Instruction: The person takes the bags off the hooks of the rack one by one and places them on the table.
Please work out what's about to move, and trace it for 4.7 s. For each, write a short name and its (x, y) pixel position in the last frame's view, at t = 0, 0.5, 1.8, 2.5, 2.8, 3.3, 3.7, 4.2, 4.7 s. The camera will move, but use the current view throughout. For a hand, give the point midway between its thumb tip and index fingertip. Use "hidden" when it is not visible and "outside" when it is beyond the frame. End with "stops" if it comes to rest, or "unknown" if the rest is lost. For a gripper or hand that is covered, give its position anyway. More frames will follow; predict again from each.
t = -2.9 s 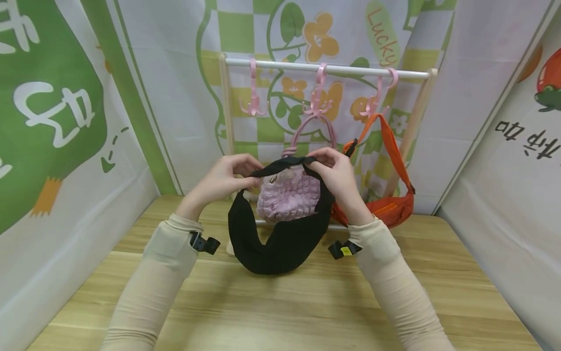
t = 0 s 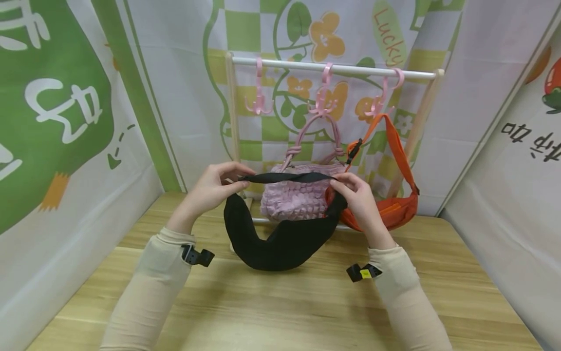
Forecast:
black crescent shoulder bag: (280, 250) (277, 253) (277, 253) (277, 255) (275, 257) (273, 258) (272, 260) (266, 267) (258, 274)
left hand: (245, 178) (242, 181) (232, 188) (229, 189) (225, 190) (222, 193) (219, 196) (212, 202) (204, 206)
right hand: (323, 179) (321, 183) (328, 190) (329, 192) (327, 194) (324, 196) (324, 199) (318, 203) (309, 208)

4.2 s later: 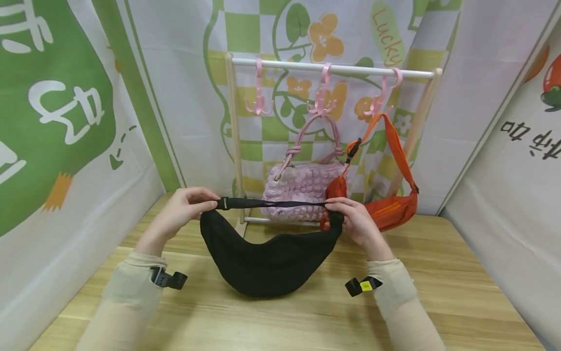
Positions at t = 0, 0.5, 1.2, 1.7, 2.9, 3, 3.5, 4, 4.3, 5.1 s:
black crescent shoulder bag: (266, 266) (259, 273) (253, 277) (249, 280) (239, 286) (239, 286) (236, 287) (236, 289) (235, 292) (234, 294)
left hand: (213, 201) (205, 206) (202, 210) (198, 213) (193, 223) (193, 224) (191, 228) (191, 232) (190, 235) (191, 241)
right hand: (318, 202) (309, 208) (301, 211) (296, 218) (282, 231) (282, 232) (280, 232) (279, 236) (278, 239) (278, 242)

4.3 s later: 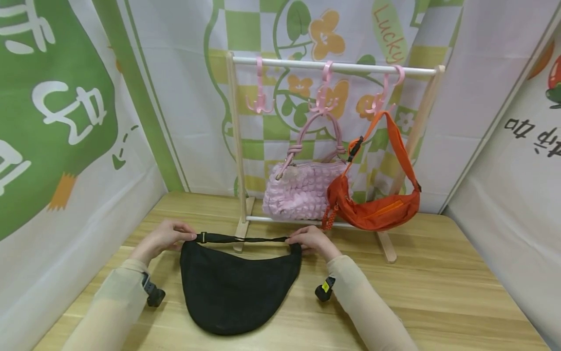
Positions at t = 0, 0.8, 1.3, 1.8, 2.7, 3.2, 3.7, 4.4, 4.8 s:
left hand: (192, 234) (193, 240) (192, 243) (192, 243) (192, 243) (189, 239) (189, 221) (192, 191) (199, 183)
right hand: (280, 238) (279, 241) (279, 242) (280, 242) (281, 240) (283, 238) (292, 230) (303, 215) (308, 207)

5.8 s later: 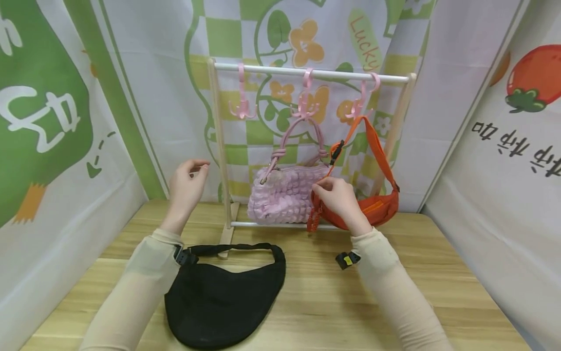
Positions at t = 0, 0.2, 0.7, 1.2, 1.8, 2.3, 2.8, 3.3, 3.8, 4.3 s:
left hand: (203, 163) (205, 160) (209, 149) (212, 139) (220, 121) (230, 114) (240, 108) (247, 104) (253, 98) (258, 89)
right hand: (305, 185) (306, 182) (307, 171) (308, 161) (310, 150) (310, 146) (311, 140) (312, 137) (312, 132) (312, 129)

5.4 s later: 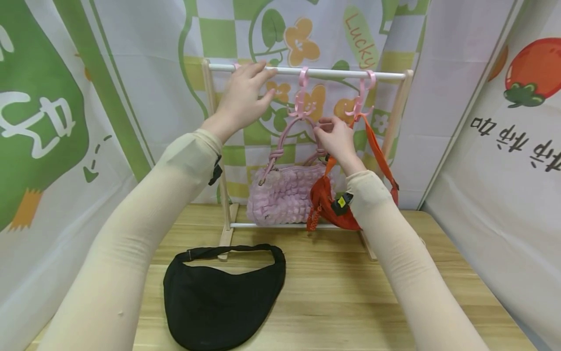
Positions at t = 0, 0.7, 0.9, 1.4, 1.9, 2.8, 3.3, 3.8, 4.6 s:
left hand: (269, 83) (283, 81) (287, 82) (292, 82) (292, 82) unknown

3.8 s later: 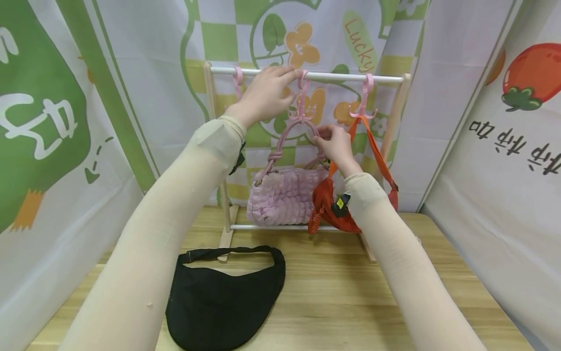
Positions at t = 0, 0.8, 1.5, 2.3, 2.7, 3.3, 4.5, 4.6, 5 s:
right hand: (306, 135) (308, 133) (308, 132) (309, 130) (309, 129) (308, 129) (309, 124) stops

